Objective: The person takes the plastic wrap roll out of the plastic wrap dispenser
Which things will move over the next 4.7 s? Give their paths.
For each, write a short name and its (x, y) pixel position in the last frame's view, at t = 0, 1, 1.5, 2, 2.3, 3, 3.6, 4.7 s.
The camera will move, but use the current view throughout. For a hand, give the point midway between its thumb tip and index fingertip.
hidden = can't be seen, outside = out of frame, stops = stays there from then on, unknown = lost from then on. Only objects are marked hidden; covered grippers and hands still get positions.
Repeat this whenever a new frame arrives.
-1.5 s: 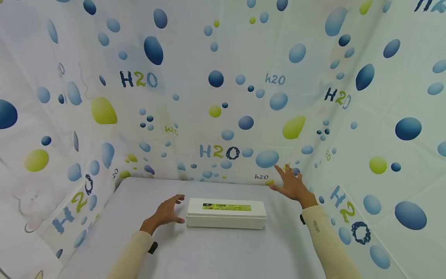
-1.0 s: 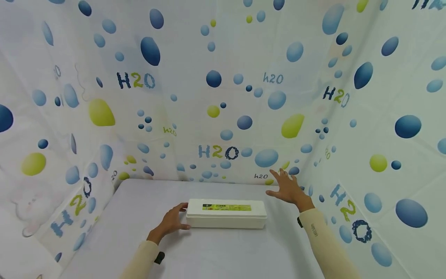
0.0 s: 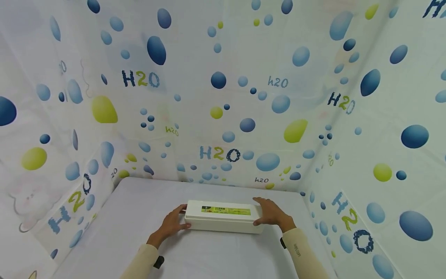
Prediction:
white dispenser lid with green label: (225, 211) (225, 211) (225, 211) (225, 210) (225, 210) (231, 205) (244, 202) (263, 202)
right hand: (248, 211) (244, 215) (244, 215) (245, 213) (245, 212) (251, 210) (262, 212) (280, 217)

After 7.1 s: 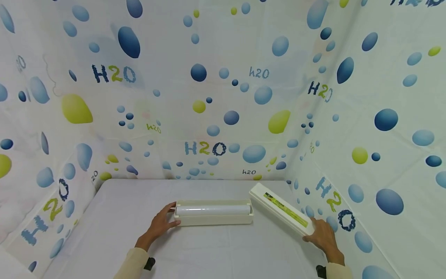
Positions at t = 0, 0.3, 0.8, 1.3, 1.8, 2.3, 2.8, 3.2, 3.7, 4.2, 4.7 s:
white dispenser lid with green label: (284, 210) (285, 215) (287, 222) (286, 224) stops
right hand: (302, 228) (304, 234) (305, 243) (303, 247) (301, 249) (302, 240) (296, 217) (277, 202) (264, 196) (259, 194) (253, 195)

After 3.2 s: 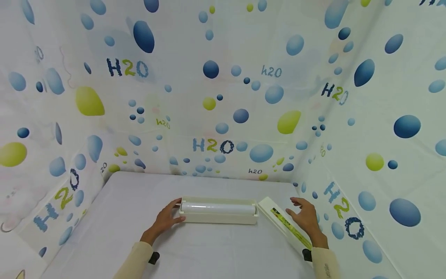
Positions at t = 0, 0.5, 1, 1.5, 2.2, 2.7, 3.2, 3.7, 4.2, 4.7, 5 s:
right hand: (284, 204) (271, 198) (266, 195) (260, 196) (249, 203) (245, 209) (243, 210) (242, 211) (242, 208) (244, 204) (244, 203)

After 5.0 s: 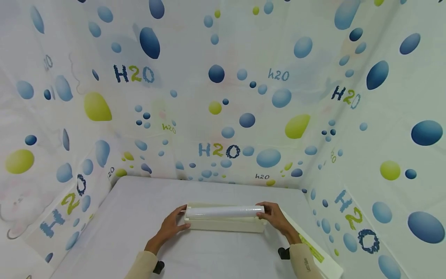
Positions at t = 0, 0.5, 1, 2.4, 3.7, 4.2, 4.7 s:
plastic wrap roll: (226, 212) (227, 212) (230, 205) (229, 189) (229, 196) stops
right hand: (251, 210) (251, 209) (257, 206) (252, 188) (251, 193) (251, 195) (251, 198)

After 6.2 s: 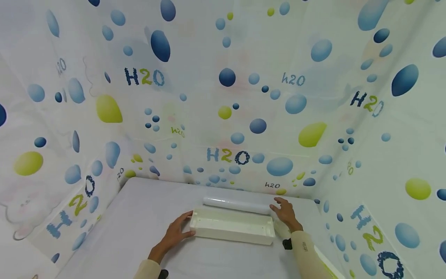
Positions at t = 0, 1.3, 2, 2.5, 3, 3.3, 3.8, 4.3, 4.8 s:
white dispenser lid with green label: (311, 255) (311, 255) (312, 253) (312, 251) (307, 232) (298, 215) (272, 202) (247, 207) (236, 211)
right hand: (267, 203) (290, 232) (291, 240) (292, 236) (287, 220) (279, 207) (254, 199) (229, 206) (218, 210)

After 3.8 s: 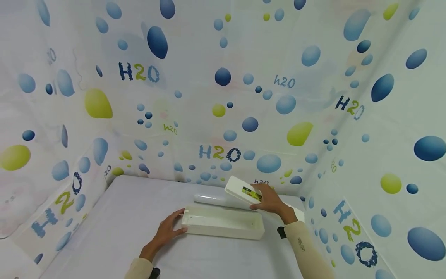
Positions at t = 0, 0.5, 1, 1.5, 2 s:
white dispenser lid with green label: (263, 198) (240, 204) (229, 207) (227, 208) (257, 205)
right hand: (245, 196) (222, 203) (210, 207) (208, 209) (237, 201)

